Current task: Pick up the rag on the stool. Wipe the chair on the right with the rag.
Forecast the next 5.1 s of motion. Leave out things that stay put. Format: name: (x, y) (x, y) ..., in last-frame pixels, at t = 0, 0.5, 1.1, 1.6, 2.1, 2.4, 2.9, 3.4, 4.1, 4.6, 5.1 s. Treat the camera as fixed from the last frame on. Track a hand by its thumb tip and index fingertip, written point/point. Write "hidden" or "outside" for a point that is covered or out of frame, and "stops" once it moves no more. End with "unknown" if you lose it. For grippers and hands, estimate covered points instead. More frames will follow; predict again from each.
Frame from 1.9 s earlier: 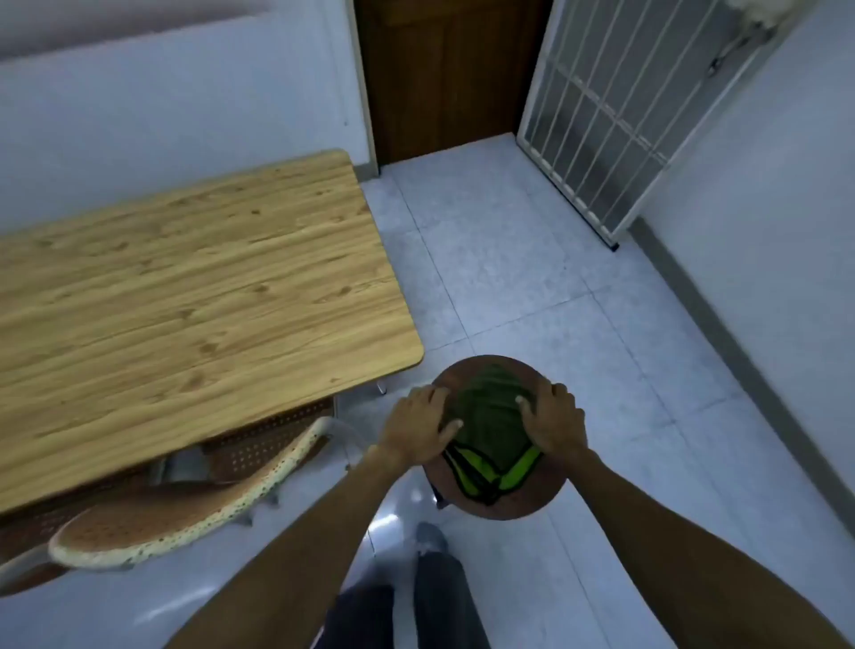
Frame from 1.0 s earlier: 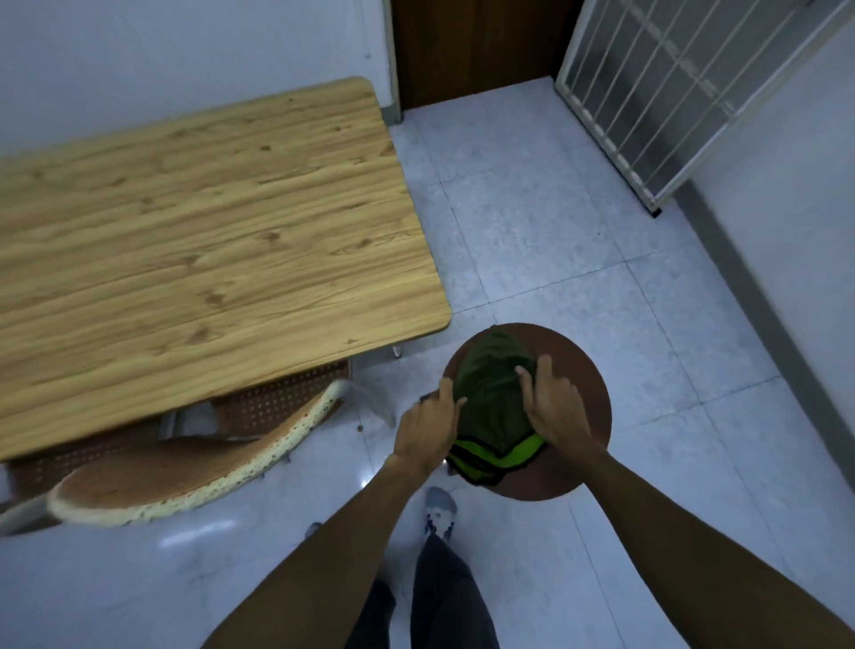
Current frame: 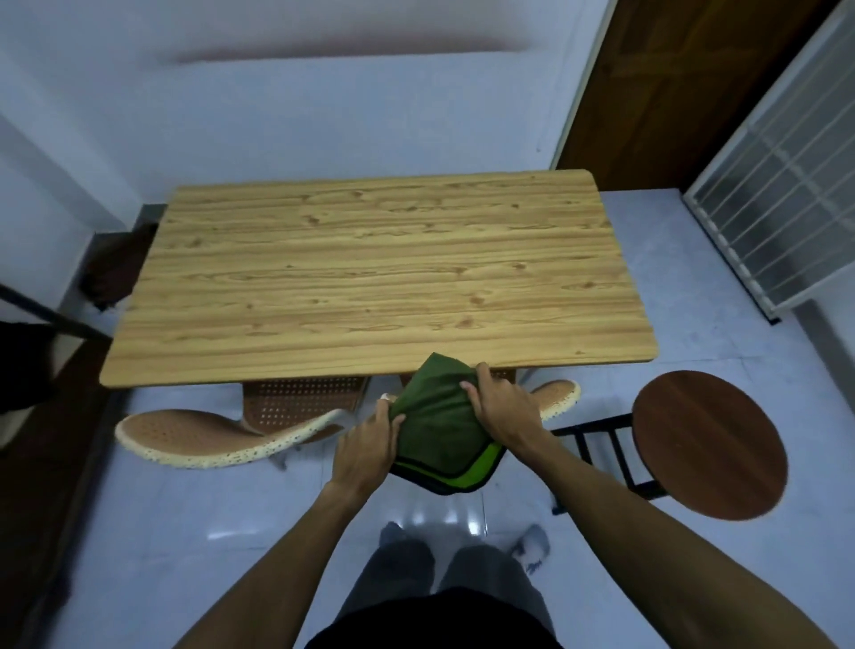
green rag with black trim: (442, 424) (441, 427) (409, 409) (405, 404) (457, 426) (486, 422) (496, 418) (554, 399) (503, 413) (554, 401) (558, 396)
left hand: (400, 414)/(388, 405) (394, 414)/(387, 414) (367, 431)/(354, 396) (363, 439)/(350, 400) (408, 459)/(399, 402) (414, 467)/(402, 404) (425, 470)/(402, 406) (442, 438)/(400, 401) (432, 434)/(400, 403) (437, 428)/(400, 403) (436, 427)/(397, 406)
right hand: (464, 380)/(479, 378) (451, 450)/(417, 416) (378, 413)/(379, 390) (374, 404)/(374, 405) (469, 443)/(448, 402) (463, 457)/(473, 414) (460, 444)/(482, 406) (557, 385)/(570, 376) (450, 437)/(481, 413) (561, 382)/(579, 376) (567, 377)/(562, 374)

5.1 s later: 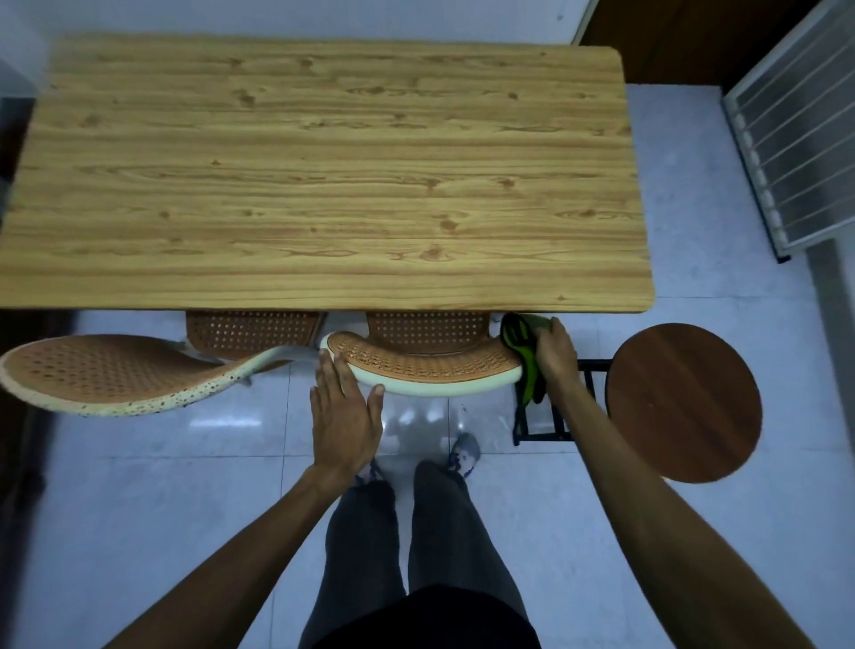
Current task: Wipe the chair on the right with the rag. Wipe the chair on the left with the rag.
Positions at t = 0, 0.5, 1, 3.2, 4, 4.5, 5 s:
green rag with black trim: (526, 353) (495, 370) (500, 367) (504, 346) (462, 377) (387, 379) (121, 423)
left hand: (377, 386)/(335, 356) (379, 385)/(339, 356) (379, 386)/(339, 354) (380, 382)/(338, 359) (432, 371)/(406, 367) (338, 358)/(332, 358) (48, 368)/(51, 365)
right hand: (541, 331)/(536, 325) (474, 379)/(480, 356) (521, 339)/(515, 334) (501, 346)/(504, 342) (501, 356)/(523, 348) (433, 351)/(437, 359) (181, 384)/(187, 393)

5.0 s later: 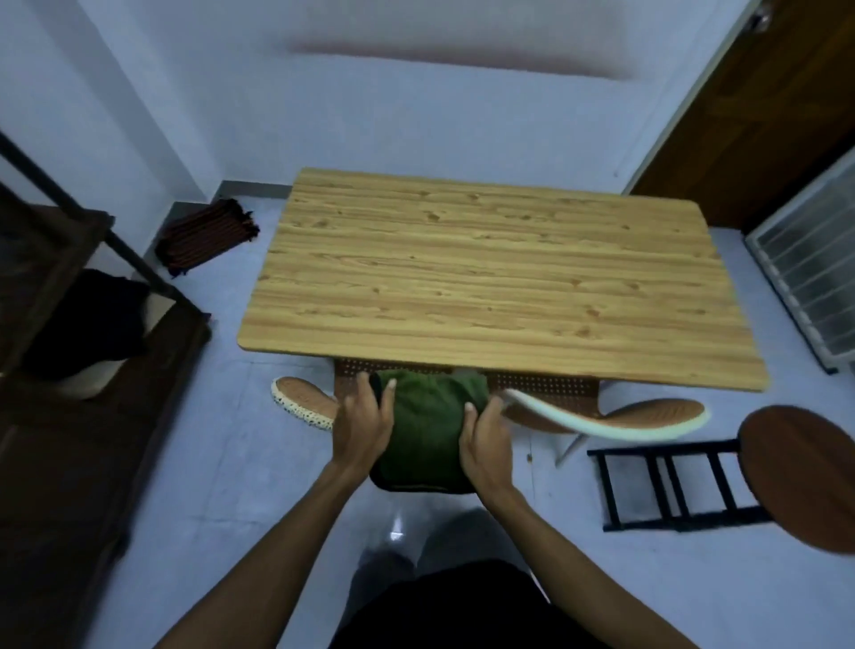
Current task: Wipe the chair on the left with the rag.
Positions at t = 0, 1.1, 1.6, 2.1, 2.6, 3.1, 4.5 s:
green rag with black trim: (426, 431) (301, 398) (294, 393) (299, 382) (359, 417) (383, 415) (409, 414)
left hand: (390, 381)/(374, 383) (289, 371)/(278, 365) (258, 365)/(263, 351) (221, 352)/(226, 343) (308, 407)/(303, 388) (319, 415)/(304, 388) (324, 417)/(304, 388)
right hand: (470, 404)/(476, 411) (312, 423)/(320, 396) (273, 408)/(265, 374) (267, 391)/(277, 378) (356, 438)/(366, 409) (345, 406)/(386, 401) (389, 411)/(409, 402)

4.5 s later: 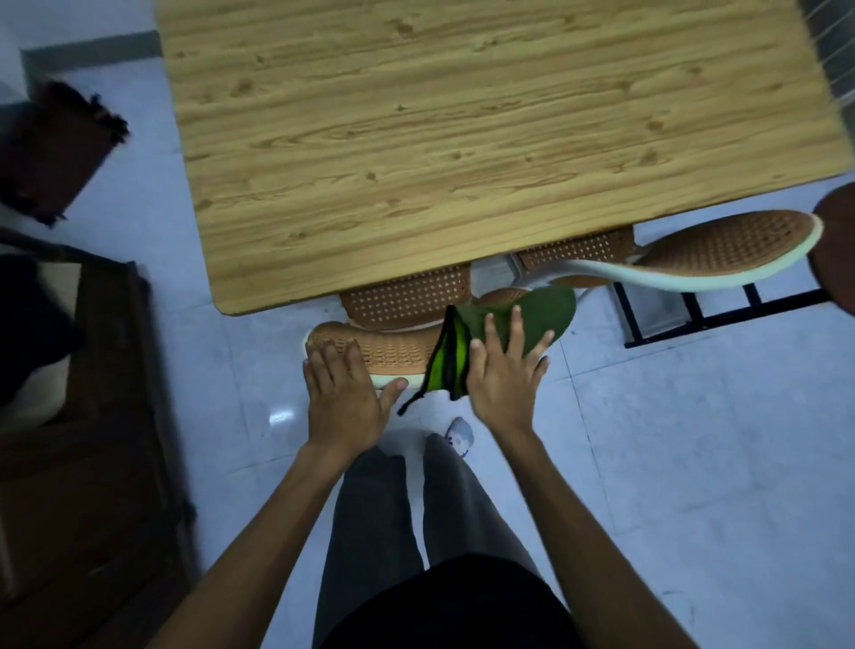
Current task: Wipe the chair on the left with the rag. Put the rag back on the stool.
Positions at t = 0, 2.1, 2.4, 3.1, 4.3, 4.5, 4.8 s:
green rag with black trim: (498, 337) (412, 327) (477, 305) (457, 356) (562, 349) (702, 303) outside
left hand: (399, 377)/(347, 344) (405, 376)/(344, 339) (404, 378)/(342, 339) (402, 387)/(348, 346) (544, 299)/(530, 303) (679, 247)/(661, 254) outside
right hand: (476, 343)/(487, 320) (389, 303)/(415, 302) (469, 328)/(473, 321) (458, 396)/(417, 356) (619, 313)/(601, 323) (784, 289)/(756, 304) outside

